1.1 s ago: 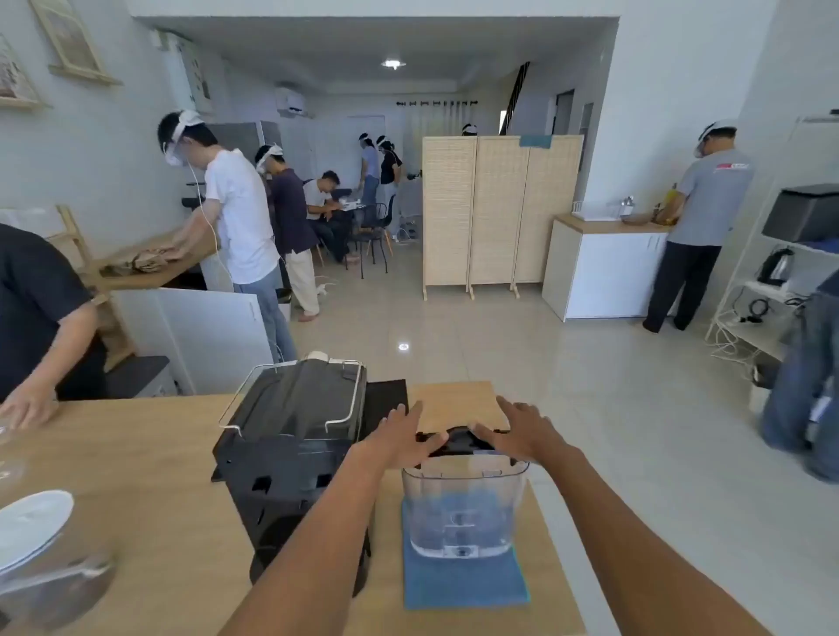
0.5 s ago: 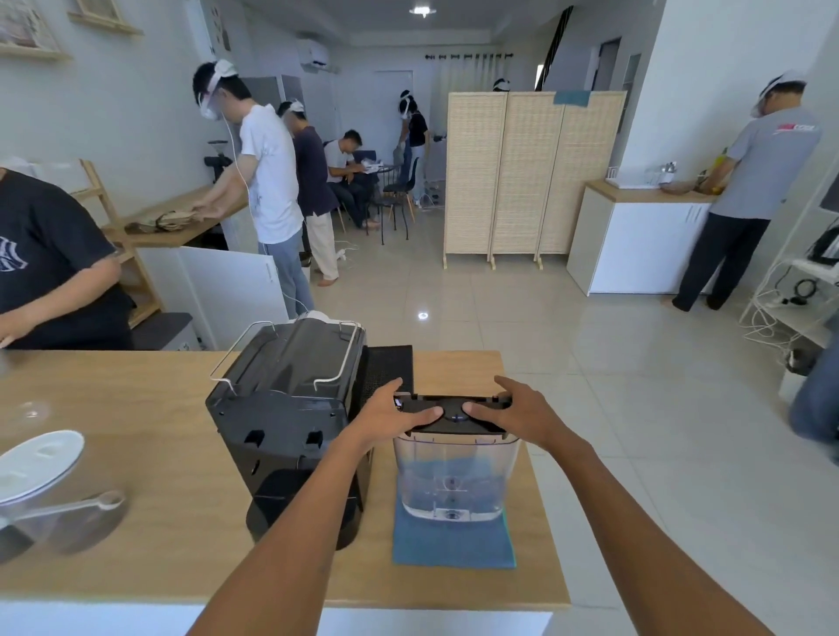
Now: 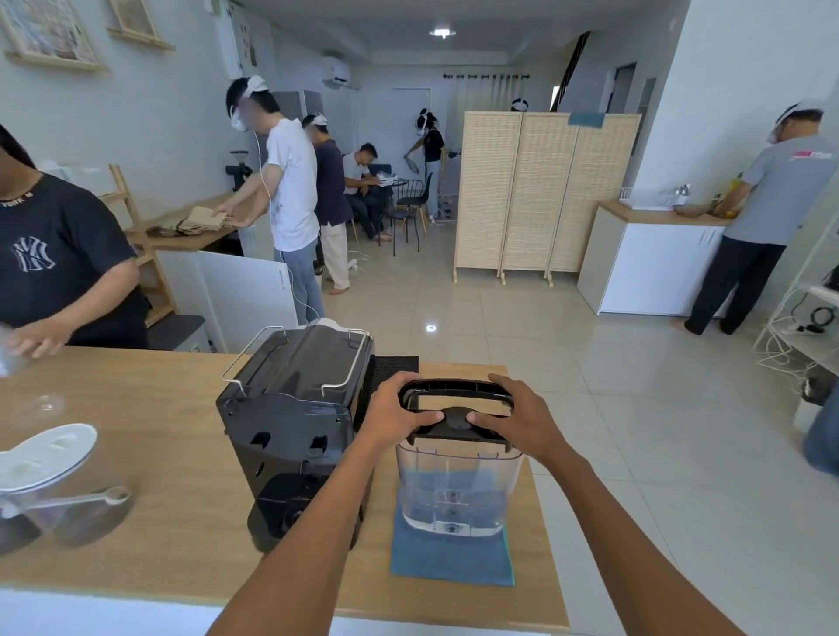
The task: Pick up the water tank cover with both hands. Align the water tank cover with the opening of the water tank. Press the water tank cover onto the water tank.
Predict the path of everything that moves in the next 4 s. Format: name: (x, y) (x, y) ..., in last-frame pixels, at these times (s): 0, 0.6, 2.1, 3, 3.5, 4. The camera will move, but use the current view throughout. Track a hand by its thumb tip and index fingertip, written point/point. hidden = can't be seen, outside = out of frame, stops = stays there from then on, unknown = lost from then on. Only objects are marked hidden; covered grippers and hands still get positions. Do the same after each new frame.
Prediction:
black water tank cover: (455, 413) (460, 416) (459, 429) (360, 409) (264, 401) (265, 401)
clear plastic water tank: (455, 486) (455, 486) (455, 488) (365, 490) (268, 471) (265, 471)
left hand: (442, 417)/(424, 382) (451, 420)/(430, 380) (446, 473)/(430, 406) (330, 466)/(298, 379) (231, 450)/(204, 368) (234, 441)/(211, 372)
right hand: (468, 417)/(490, 380) (470, 425)/(491, 382) (477, 479)/(499, 416) (388, 483)/(408, 391) (281, 460)/(311, 383) (283, 457)/(315, 390)

